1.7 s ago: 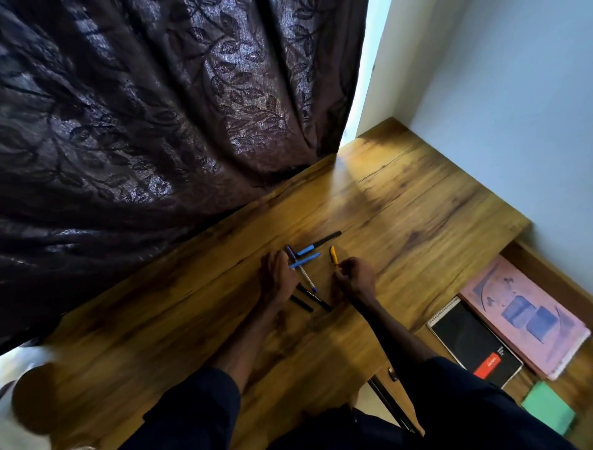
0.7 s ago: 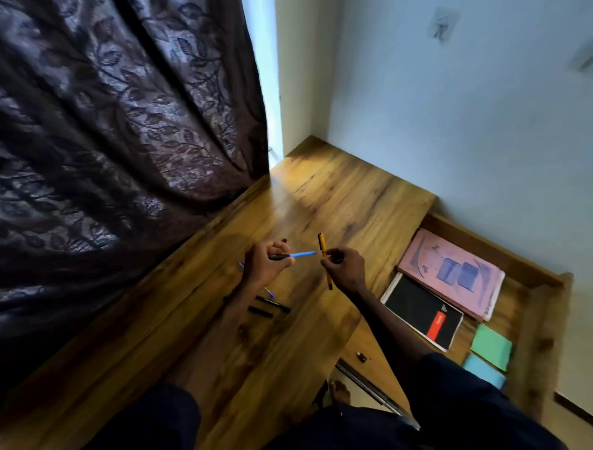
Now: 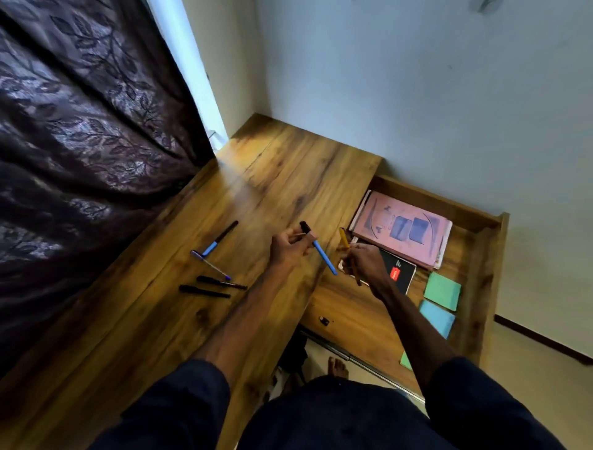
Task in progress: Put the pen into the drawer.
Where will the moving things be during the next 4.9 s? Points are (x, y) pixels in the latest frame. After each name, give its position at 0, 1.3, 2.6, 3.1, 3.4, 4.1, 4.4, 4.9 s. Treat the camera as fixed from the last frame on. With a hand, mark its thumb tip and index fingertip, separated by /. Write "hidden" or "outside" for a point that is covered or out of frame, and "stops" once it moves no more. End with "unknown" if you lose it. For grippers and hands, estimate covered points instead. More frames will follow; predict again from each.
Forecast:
blue pen with black cap: (319, 248) hidden (347, 315) (347, 315) (340, 309) (341, 317) (348, 321) (348, 321)
orange pen: (350, 255) (359, 307) (348, 305) (343, 304) (343, 303) (343, 303) (343, 304) (345, 310)
left hand: (315, 235)/(309, 234) (336, 304)/(337, 301) (332, 311)/(335, 311) (332, 312)/(337, 313) (333, 314)/(334, 312) stops
right hand: (348, 257)/(342, 257) (358, 311)/(356, 307) (348, 312)/(350, 308) (347, 309)/(346, 307) (348, 317)/(347, 317) (348, 320)/(346, 321) (351, 310)/(350, 308) (354, 317)/(352, 314)

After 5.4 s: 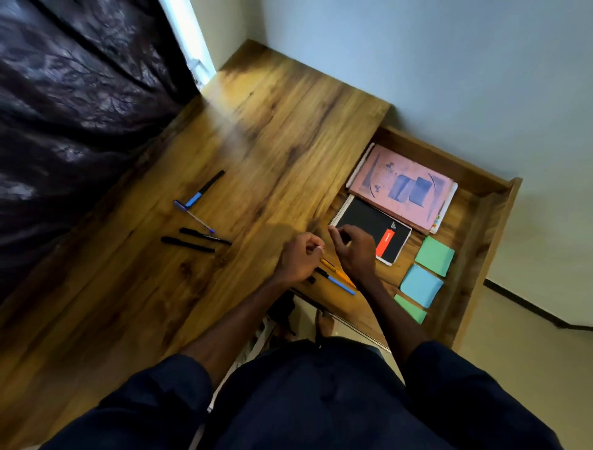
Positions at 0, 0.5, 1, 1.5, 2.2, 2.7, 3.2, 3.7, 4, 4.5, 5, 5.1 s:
slim black pen: (206, 237) (206, 237) (204, 240) (212, 231) (288, 229) (347, 255) (340, 265) stops
black pen: (188, 245) (188, 245) (181, 243) (187, 244) (282, 219) (317, 242) (329, 256) (327, 259) (326, 259) (334, 250) (349, 250) (346, 251)
left hand: (321, 248)/(322, 246) (184, 246)/(184, 245) (181, 243)/(175, 248) (194, 240)/(186, 246) (284, 223)/(280, 224) (322, 244)/(314, 245) (330, 255)/(327, 258) (328, 257)/(324, 260) (327, 258)/(323, 260) (335, 251)/(329, 257) (323, 260)/(323, 259) (321, 262)/(321, 261)
right hand: (332, 227)/(336, 241) (225, 236)/(221, 235) (221, 241)/(223, 246) (229, 245)/(229, 243) (297, 247)/(296, 242) (351, 264)/(349, 257) (345, 267)/(344, 266) (343, 265)/(340, 264) (343, 265)/(342, 265) (331, 237)/(329, 239) (347, 252)/(349, 249) (347, 255)/(348, 251)

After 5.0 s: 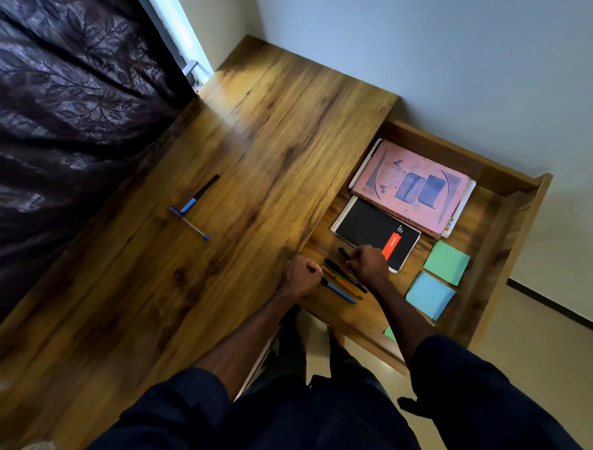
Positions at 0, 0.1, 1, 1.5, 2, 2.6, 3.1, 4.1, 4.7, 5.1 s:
black pen with blue cap: (200, 193) (200, 193) (200, 193) (200, 193) (200, 193) (201, 200) (184, 218) (172, 213) (241, 206) (296, 222)
clear pen with purple-blue cap: (189, 224) (189, 224) (189, 224) (189, 224) (189, 223) (190, 223) (191, 223) (191, 223) (212, 220) (279, 228)
left hand: (320, 272)/(320, 271) (318, 274)/(319, 273) (312, 260)/(314, 258) (205, 243)/(207, 241) (173, 217)/(170, 219) (179, 221)/(179, 222) (181, 214)/(186, 219) (176, 205)/(178, 216) (210, 220)/(208, 230) (276, 233)/(275, 236)
right hand: (349, 262)/(352, 258) (349, 264)/(351, 261) (333, 245)/(334, 242) (232, 246)/(233, 245) (217, 219)/(212, 220) (201, 198)/(202, 200) (183, 220)/(184, 219) (179, 217)/(177, 218) (247, 217)/(240, 208) (297, 226)/(294, 225)

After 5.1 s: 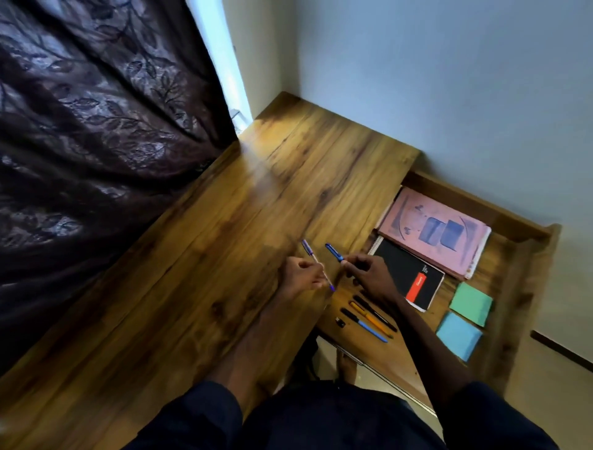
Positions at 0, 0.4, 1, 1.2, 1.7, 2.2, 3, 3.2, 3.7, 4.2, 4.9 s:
black pen with blue cap: (344, 261) (400, 290) (387, 300) (385, 298) (382, 298) (385, 299) (388, 303) stops
clear pen with purple-blue cap: (319, 265) (366, 291) (375, 302) (375, 301) (376, 302) (376, 301) (405, 298) (400, 297) (393, 293) stops
left hand: (322, 270)/(321, 273) (370, 293)/(366, 294) (379, 304)/(375, 306) (380, 304)/(375, 306) (382, 304)/(378, 306) (381, 304)/(377, 305) (385, 304)/(383, 299) (382, 308)/(379, 303) (377, 310)/(375, 307) stops
right hand: (345, 265)/(341, 263) (403, 292)/(399, 296) (396, 303)/(390, 301) (393, 303)/(391, 301) (390, 303)/(389, 301) (394, 294)/(390, 294) (398, 292)/(401, 289) (400, 300)/(399, 297) (396, 298)/(393, 295) (393, 296)/(392, 294) (394, 293)/(393, 292)

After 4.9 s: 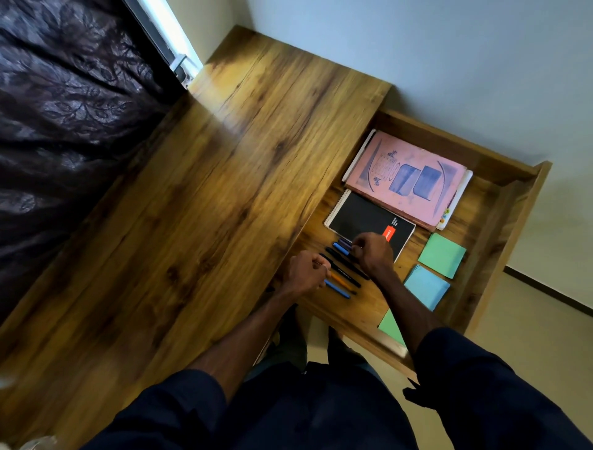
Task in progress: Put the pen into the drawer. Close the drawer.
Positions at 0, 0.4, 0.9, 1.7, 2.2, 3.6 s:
clear pen with purple-blue cap: (354, 249) (365, 259) (365, 259) (365, 259) (365, 259) hidden
wooden drawer: (408, 241) (408, 241) (408, 241) (408, 241) (408, 241) (346, 205)
left hand: (327, 267)/(328, 266) (339, 241)/(341, 238) (359, 257)/(362, 256) (415, 324)/(418, 326) (511, 292)/(520, 313) (338, 230)/(355, 241)
right hand: (354, 248)/(353, 247) (366, 220)/(364, 218) (387, 234)/(385, 235) (433, 308)/(428, 309) (529, 280)/(523, 286) (386, 174)/(380, 201)

